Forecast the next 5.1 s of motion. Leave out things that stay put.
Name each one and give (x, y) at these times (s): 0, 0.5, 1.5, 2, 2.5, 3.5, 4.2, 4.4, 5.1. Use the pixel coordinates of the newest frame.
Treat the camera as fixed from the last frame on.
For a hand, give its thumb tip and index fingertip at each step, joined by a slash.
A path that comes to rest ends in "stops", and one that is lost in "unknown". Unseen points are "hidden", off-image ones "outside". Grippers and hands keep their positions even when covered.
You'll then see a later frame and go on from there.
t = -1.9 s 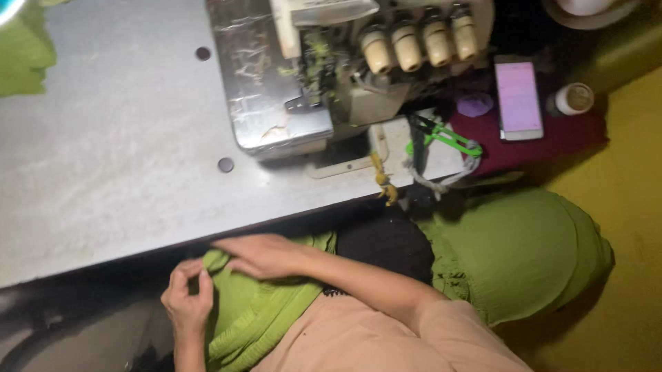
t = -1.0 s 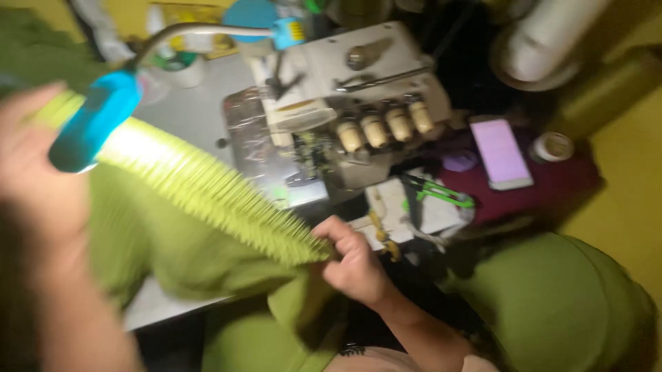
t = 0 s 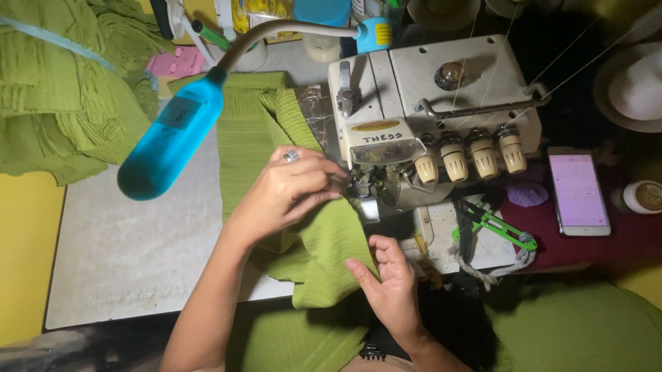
green pleated garment: (300, 212) (304, 221) (279, 178) (295, 194) (298, 203) (285, 181) (280, 149) (272, 129) (280, 128)
left hand: (337, 194)/(337, 193) (338, 177)/(325, 179) (352, 204)/(350, 168) (357, 330)/(363, 327) (360, 355)/(366, 347) (345, 228)/(340, 200) (351, 223)/(343, 193) (347, 198)/(330, 170) (250, 135)/(237, 107)
right hand: (351, 263)/(362, 243) (365, 288)/(391, 313) (363, 291)/(381, 303) (370, 304)/(358, 291) (372, 340)/(366, 324) (361, 317)/(365, 288) (363, 241)/(363, 213) (363, 222)/(361, 203) (349, 274)/(342, 263)

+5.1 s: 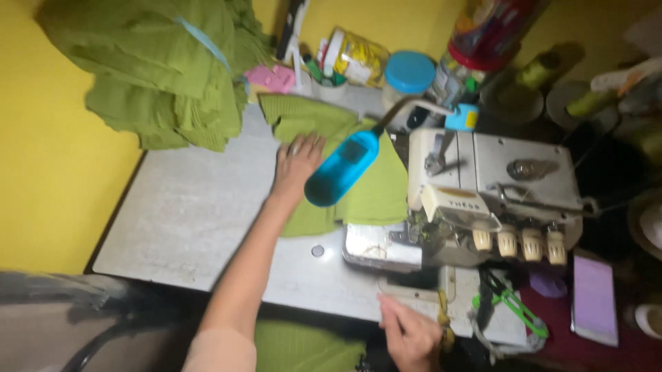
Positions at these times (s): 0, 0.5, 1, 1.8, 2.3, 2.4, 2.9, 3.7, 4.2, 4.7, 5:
green pleated garment: (346, 160) (283, 209) (302, 212) (313, 260) (370, 215) (375, 214) (376, 222) (359, 239) (366, 238) (360, 237) (363, 211)
left hand: (319, 159)/(318, 133) (246, 205)/(203, 174) (265, 213)/(257, 214) (308, 276)/(299, 250) unknown
right hand: (387, 307)/(382, 296) (341, 324)/(336, 316) (318, 270)/(301, 242) (324, 351)/(332, 352) (399, 309)/(396, 285) (397, 302)/(398, 273) (363, 299)/(414, 284) (398, 305)/(404, 303) (396, 319)/(405, 330) (387, 340)/(397, 326) (396, 333)/(408, 349)

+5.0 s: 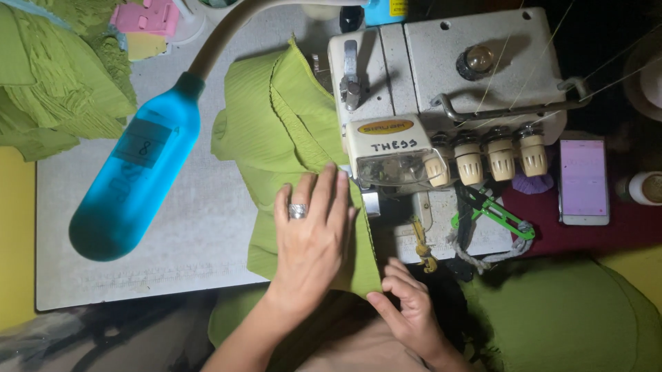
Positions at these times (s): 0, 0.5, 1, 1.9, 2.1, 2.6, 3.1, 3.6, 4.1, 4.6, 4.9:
green pleated garment: (295, 170) (293, 172) (306, 181) (308, 201) (304, 190) (291, 171) (280, 140) (269, 118) (281, 182) (242, 254) (265, 244)
green thread snips on a cord: (507, 217) (507, 217) (507, 217) (507, 217) (507, 217) (507, 217) (507, 217) (507, 217) (488, 218) (314, 291) (278, 294)
left hand: (351, 203)/(342, 172) (361, 200)/(349, 161) (354, 323)/(353, 317) (370, 367)/(368, 342) (362, 371)/(356, 317) (339, 245)/(353, 229) (353, 221)/(344, 194) (332, 153)/(322, 135) (240, 169)/(222, 172) (176, 285)/(186, 288) (217, 252)/(221, 240)
right hand: (368, 291)/(385, 303) (356, 301)/(360, 298) (370, 297)/(367, 298) (381, 331)/(363, 311) (368, 324)/(366, 321) (357, 295)/(359, 281) (364, 238)/(360, 212) (390, 229)/(383, 216) (488, 229)/(494, 206) (316, 306)/(312, 270) (283, 304)/(277, 276)

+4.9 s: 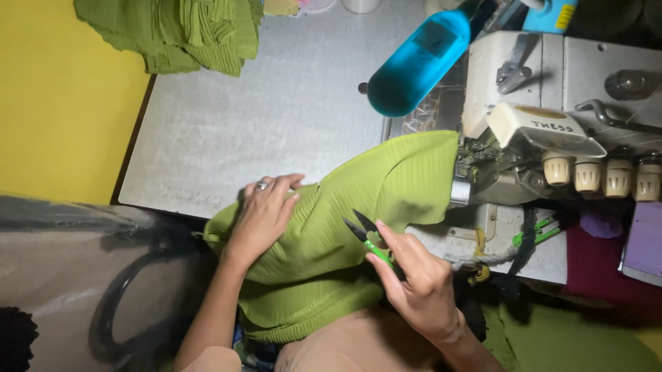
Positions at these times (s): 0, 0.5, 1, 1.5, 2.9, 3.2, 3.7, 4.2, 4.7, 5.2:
green pleated garment: (341, 207) (343, 208) (349, 206) (370, 227) (378, 179) (382, 180) (375, 187) (381, 182) (376, 184) (359, 183)
green thread snips on a cord: (372, 241) (333, 221) (531, 267) (589, 257) stops
left hand: (300, 199)/(302, 191) (292, 215)/(289, 215) (416, 275)/(391, 251) (301, 267)/(306, 271) (442, 213)/(473, 190) (442, 202)/(471, 179) (439, 165)/(451, 123) (414, 108)/(412, 74) (357, 111)/(347, 92) (233, 172)/(233, 178)
right hand: (370, 253)/(378, 224) (340, 233)/(341, 206) (507, 265)/(532, 249) (442, 251)/(439, 233) (414, 254)/(417, 236) (403, 254)/(398, 247) (403, 247)/(399, 239) (407, 244)/(403, 236) (408, 242)/(402, 233) (409, 239)/(406, 227)

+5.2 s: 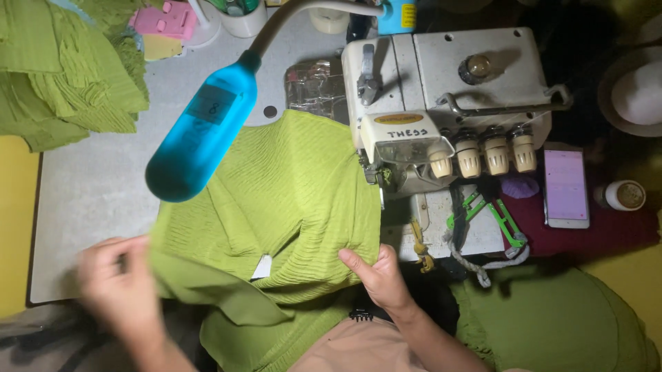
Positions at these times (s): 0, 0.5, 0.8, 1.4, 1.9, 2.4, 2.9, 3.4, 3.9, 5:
green pleated garment: (279, 212) (257, 215) (262, 204) (257, 198) (262, 200) (258, 204) (260, 208) (259, 202) (252, 199) (261, 197)
left hand: (141, 238)/(141, 245) (328, 241)/(339, 204) (349, 214)/(341, 164) (346, 193)/(349, 176) (364, 221)/(357, 188) (352, 162)/(334, 131) (323, 103)/(307, 92) (347, 244)/(366, 222) (340, 231)/(365, 195) (343, 251)/(361, 223)
right hand: (341, 254)/(337, 242) (340, 265)/(333, 251) (335, 266)/(330, 253) (337, 258)/(335, 248) (339, 259)/(332, 250) (340, 255)/(335, 240) (337, 255)/(333, 244) (336, 247)/(333, 237) (338, 253)/(333, 229) (334, 266)/(329, 240)

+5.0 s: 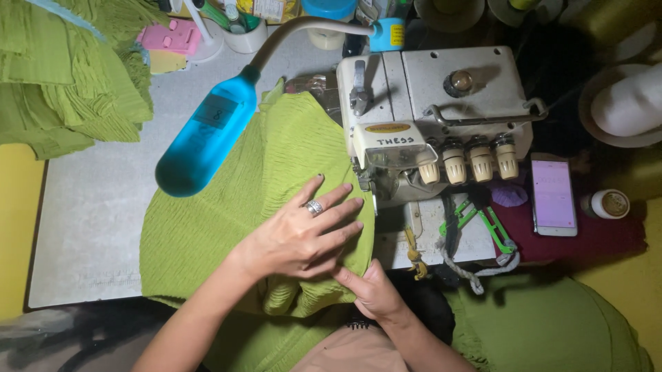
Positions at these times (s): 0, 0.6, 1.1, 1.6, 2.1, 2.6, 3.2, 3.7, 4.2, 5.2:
green pleated garment: (264, 202) (262, 200) (264, 203) (274, 200) (288, 206) (264, 227) (254, 217) (249, 215) (250, 214) (256, 208)
left hand: (342, 253)/(359, 226) (340, 261)/(354, 231) (343, 241)/(357, 234) (338, 253)/(362, 225) (289, 202)/(288, 154) (241, 269)/(211, 238) (350, 232)/(359, 222) (345, 231)/(367, 214) (352, 245)/(360, 229) (336, 234)/(364, 205)
right hand: (333, 270)/(328, 244) (330, 274)/(328, 241) (337, 268)/(335, 240) (333, 277)/(328, 247) (335, 274)/(328, 245) (339, 259)/(330, 239) (330, 267)/(330, 272) (342, 256)/(336, 250) (330, 270)/(330, 272) (349, 245)/(339, 233)

